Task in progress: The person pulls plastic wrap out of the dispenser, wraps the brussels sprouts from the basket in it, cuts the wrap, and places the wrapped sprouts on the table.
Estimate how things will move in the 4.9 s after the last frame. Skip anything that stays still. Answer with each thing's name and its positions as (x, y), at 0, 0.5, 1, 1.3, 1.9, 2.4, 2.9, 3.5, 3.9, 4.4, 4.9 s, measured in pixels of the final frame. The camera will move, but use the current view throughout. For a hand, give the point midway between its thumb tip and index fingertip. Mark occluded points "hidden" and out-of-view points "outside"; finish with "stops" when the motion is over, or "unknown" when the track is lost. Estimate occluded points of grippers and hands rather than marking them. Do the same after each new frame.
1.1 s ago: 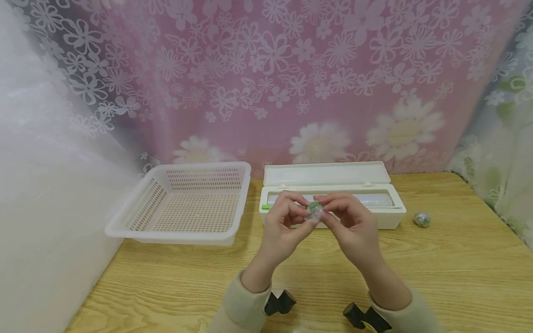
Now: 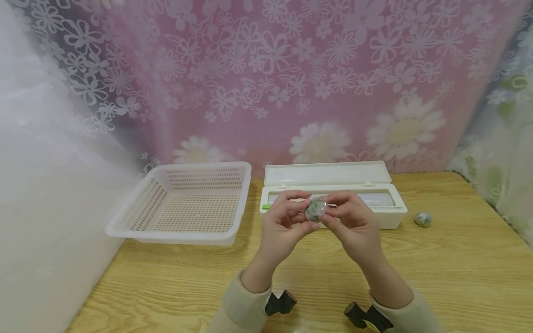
left hand: (319, 215) (317, 217) (319, 216) (319, 219) (315, 214) (311, 210) (323, 205) (316, 201) stops
right hand: (327, 218) (322, 215) (322, 220) (324, 220) (321, 219) (316, 208) (324, 205) (314, 210) stops

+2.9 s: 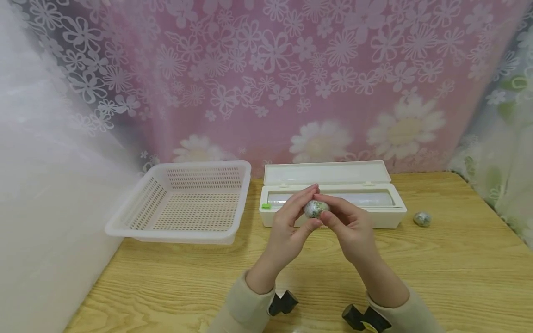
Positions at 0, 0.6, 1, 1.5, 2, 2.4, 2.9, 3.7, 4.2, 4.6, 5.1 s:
brussels sprout in plastic wrap: (316, 209) (309, 210) (311, 210) (309, 210) (310, 210) (311, 210) (311, 215) (322, 214) (322, 212) (343, 216) (375, 220)
left hand: (324, 205) (317, 200) (317, 197) (316, 198) (317, 200) (315, 200) (317, 205) (323, 209) (327, 208) (326, 219) (306, 232)
right hand: (325, 205) (315, 209) (316, 208) (315, 210) (315, 207) (314, 210) (314, 215) (323, 215) (325, 212) (346, 216) (377, 221)

